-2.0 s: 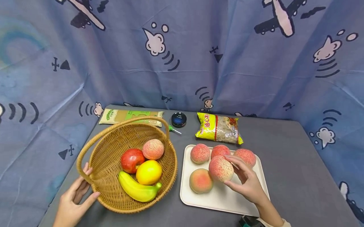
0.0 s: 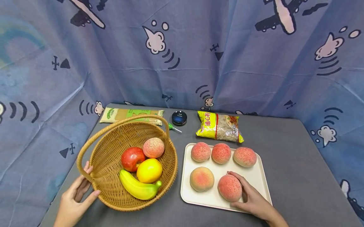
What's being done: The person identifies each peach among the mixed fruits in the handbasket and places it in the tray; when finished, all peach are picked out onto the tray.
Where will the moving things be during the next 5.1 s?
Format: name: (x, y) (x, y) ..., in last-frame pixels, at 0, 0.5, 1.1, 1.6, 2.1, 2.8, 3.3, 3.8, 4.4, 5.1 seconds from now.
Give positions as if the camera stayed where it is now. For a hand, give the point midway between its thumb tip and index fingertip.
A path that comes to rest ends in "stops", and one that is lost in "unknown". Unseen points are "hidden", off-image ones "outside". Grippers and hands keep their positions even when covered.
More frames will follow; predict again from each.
pink speckled peach: (154, 148) (154, 148) (154, 148) (154, 148) (152, 148) (153, 148) (152, 149) (151, 148) (188, 148) (254, 173)
right hand: (235, 186) (233, 177) (187, 156) (160, 146) (154, 144) (158, 146) (158, 147) (158, 147) (198, 148) (265, 174)

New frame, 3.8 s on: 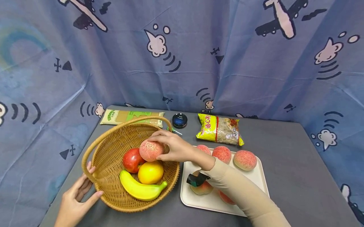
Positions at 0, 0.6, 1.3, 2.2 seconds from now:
pink speckled peach: (151, 150) (188, 151) (255, 176) (256, 194)
right hand: (158, 149) (199, 151) (265, 177) (265, 194)

